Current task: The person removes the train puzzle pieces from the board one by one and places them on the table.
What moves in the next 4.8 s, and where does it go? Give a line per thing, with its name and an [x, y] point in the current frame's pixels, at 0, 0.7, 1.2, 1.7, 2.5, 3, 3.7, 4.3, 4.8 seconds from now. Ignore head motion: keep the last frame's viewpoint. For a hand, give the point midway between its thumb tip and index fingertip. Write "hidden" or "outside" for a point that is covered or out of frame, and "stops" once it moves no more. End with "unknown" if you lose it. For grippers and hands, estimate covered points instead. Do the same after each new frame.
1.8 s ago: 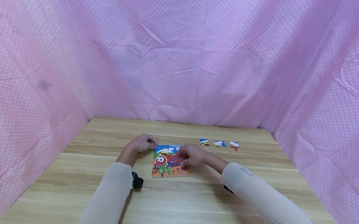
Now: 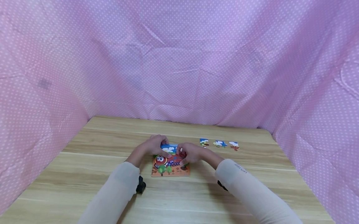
red puzzle piece with green edge: [182, 158] [180, 158] [180, 158] [180, 156] [197, 151] [215, 150] [234, 154] stops
right hand: [177, 161] [177, 160] [177, 160] [179, 155] [197, 148] [217, 148] [236, 153] stops

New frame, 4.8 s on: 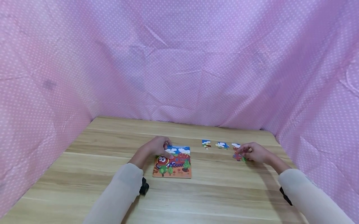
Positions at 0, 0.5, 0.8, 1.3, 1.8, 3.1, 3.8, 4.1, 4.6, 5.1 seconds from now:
right hand: [241, 156] [241, 156] [238, 153] [228, 149] [210, 148] [172, 159] stops

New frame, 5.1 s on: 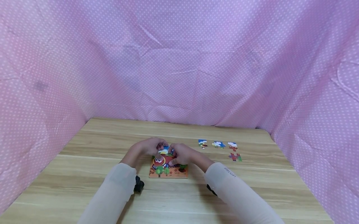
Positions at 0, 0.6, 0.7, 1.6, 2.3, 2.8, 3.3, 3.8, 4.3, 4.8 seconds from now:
red puzzle piece with purple wheels: [169, 160] [169, 160] [170, 161] [169, 160] [169, 159] [170, 158] [175, 155] [186, 152] [201, 149] [216, 152]
right hand: [167, 160] [167, 159] [167, 160] [167, 160] [167, 159] [171, 155] [176, 151] [187, 148] [203, 146] [218, 149]

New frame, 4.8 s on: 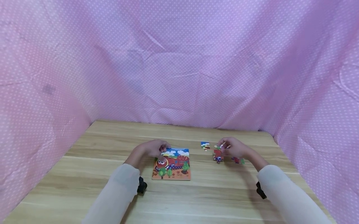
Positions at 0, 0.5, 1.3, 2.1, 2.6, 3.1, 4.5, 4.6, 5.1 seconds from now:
red puzzle piece with purple wheels: [218, 154] [224, 157] [223, 157] [224, 157] [225, 159] stops
right hand: [220, 151] [225, 155] [224, 155] [225, 155] [224, 156] [220, 153] [180, 155] [178, 156] [169, 165]

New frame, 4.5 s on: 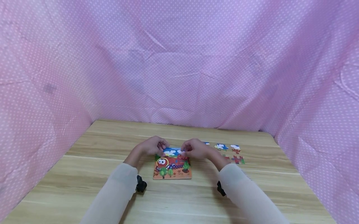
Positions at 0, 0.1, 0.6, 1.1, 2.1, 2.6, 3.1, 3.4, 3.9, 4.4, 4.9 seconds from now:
right hand: [180, 154] [178, 156] [169, 164] [166, 166] [166, 166] [167, 166] [167, 166] [168, 166] [167, 163] [168, 161] [170, 159]

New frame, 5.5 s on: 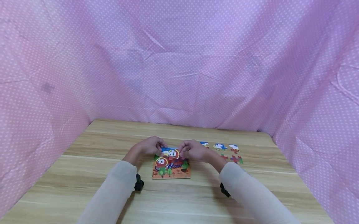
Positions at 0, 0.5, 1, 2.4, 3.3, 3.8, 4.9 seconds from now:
puzzle piece with train face: [173, 154] [187, 151] [202, 152] [207, 159] [207, 159] hidden [209, 158]
left hand: [163, 153] [163, 153] [163, 153] [163, 153] [163, 153] [165, 152] [173, 166]
right hand: [179, 154] [193, 153] [207, 153] [212, 160] [209, 161] [189, 165] [181, 171]

